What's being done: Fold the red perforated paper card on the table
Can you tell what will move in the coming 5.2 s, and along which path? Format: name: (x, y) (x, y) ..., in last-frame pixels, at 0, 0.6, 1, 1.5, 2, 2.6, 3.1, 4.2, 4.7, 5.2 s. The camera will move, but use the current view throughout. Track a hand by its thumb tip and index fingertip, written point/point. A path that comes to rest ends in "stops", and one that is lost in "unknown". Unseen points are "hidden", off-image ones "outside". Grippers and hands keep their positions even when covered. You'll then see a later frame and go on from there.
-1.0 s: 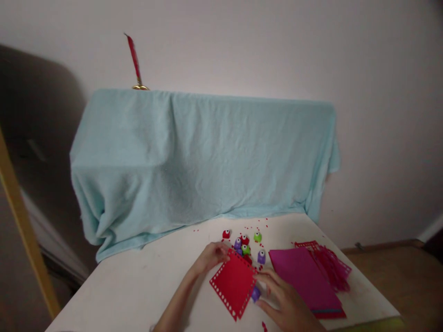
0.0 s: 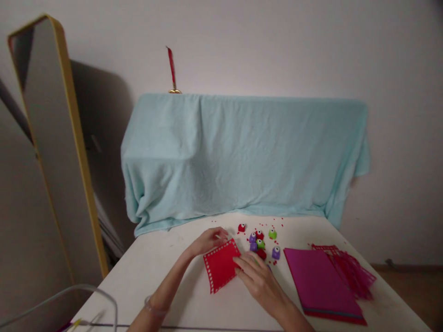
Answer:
red perforated paper card: (222, 265) (232, 267) stops
left hand: (225, 241)/(226, 236) (228, 292)/(229, 291) (227, 281)/(227, 282) (227, 282)/(226, 282) (227, 281)/(226, 281) (227, 288)/(238, 288) (221, 291)/(237, 286) (214, 299)/(228, 285) (217, 298)/(235, 284) (210, 298)/(227, 283)
right hand: (244, 275)/(236, 272) (246, 287)/(242, 289) (245, 282)/(245, 285) (245, 281)/(244, 282) (244, 280)/(245, 280) (244, 279)/(245, 279) (245, 301)/(236, 285) (243, 303)/(230, 286) (256, 300)/(241, 289) (261, 301)/(247, 287)

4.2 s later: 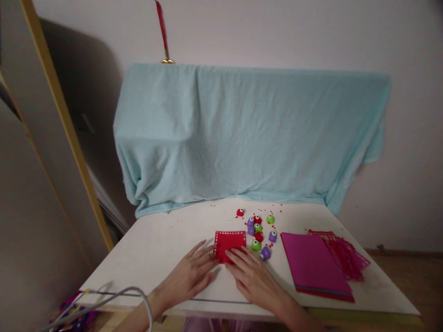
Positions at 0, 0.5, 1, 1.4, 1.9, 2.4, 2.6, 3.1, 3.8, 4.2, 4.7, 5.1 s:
left hand: (210, 275)/(224, 263) (213, 274)/(231, 262) (207, 274)/(224, 262) (195, 274)/(212, 262) (215, 249)/(218, 242) (214, 266)/(220, 243) (212, 266)/(220, 243) (211, 267)/(219, 242) (211, 266)/(220, 241) (210, 267)/(219, 241) (212, 265)/(220, 243) (215, 266)/(220, 242)
right hand: (238, 279)/(226, 264) (250, 277)/(237, 267) (255, 278)/(242, 266) (257, 276)/(244, 264) (231, 262)/(226, 253) (216, 266)/(217, 262) (214, 268)/(215, 263) (212, 267)/(215, 264) (217, 267)/(216, 261) (214, 267)/(215, 265) (221, 268)/(218, 266) (218, 269)/(218, 268)

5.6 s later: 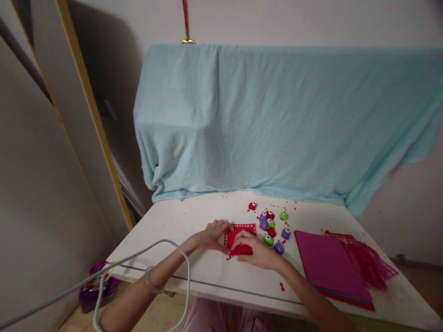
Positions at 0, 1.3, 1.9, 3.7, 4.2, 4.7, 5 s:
red perforated paper card: (241, 238) (240, 240) (237, 241) stops
red perforated paper strip: (231, 256) (255, 263) (241, 274) (370, 239) hidden hidden hidden
left hand: (227, 256)/(231, 233) (227, 256)/(233, 235) (232, 274)/(241, 257) (242, 284)/(250, 260) (245, 283)/(247, 263) (222, 263)/(229, 258) (224, 259)/(229, 261)
right hand: (237, 262)/(233, 253) (258, 261)/(248, 256) (243, 261)/(242, 261) (378, 256)/(377, 253) unknown

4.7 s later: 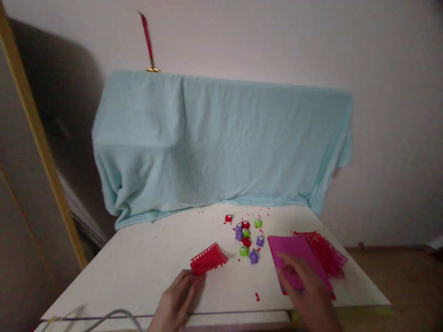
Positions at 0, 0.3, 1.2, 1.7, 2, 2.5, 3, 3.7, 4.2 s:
red perforated paper card: (209, 259) (211, 259) (215, 264) stops
left hand: (197, 283)/(204, 276) (197, 278)/(203, 279) (212, 284)/(210, 283) (212, 279)/(211, 280) (213, 282)/(211, 281) (214, 285)/(212, 284) (213, 286)/(214, 270) (202, 285)/(203, 274) (212, 292)/(207, 268)
right hand: (293, 261)/(293, 247) (229, 276)/(223, 256) (224, 281)/(226, 280) (223, 280)/(227, 278) (224, 281)/(227, 278) (226, 282)/(226, 279) (229, 279)/(226, 279) (229, 280)/(226, 279) (221, 285)/(225, 273)

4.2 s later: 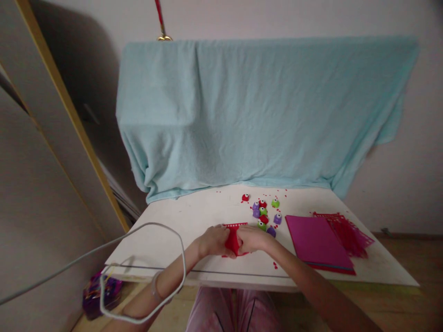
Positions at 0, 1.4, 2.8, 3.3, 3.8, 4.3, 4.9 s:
right hand: (242, 256)/(244, 247) (244, 259)/(238, 256) (255, 261)/(249, 258) (247, 260)/(246, 260) (246, 264)/(242, 261) (261, 263)/(254, 260) (228, 255)/(227, 247)

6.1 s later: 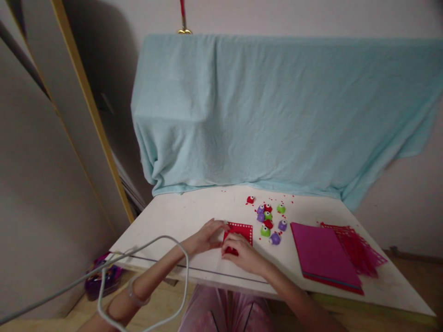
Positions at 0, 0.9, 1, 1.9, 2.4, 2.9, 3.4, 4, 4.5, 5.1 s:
red perforated paper strip: hidden hidden hidden (241, 261) (238, 259) (248, 264) (252, 268) (260, 277) (344, 232) (375, 246)
right hand: (223, 257)/(224, 255) (227, 261)/(228, 258) (230, 264)/(230, 260) (242, 266)/(238, 260) (241, 261)/(240, 258) (247, 259)/(240, 255) (254, 265)/(251, 265) (261, 267)/(260, 269) (341, 244)/(339, 238) (363, 245)/(370, 240)

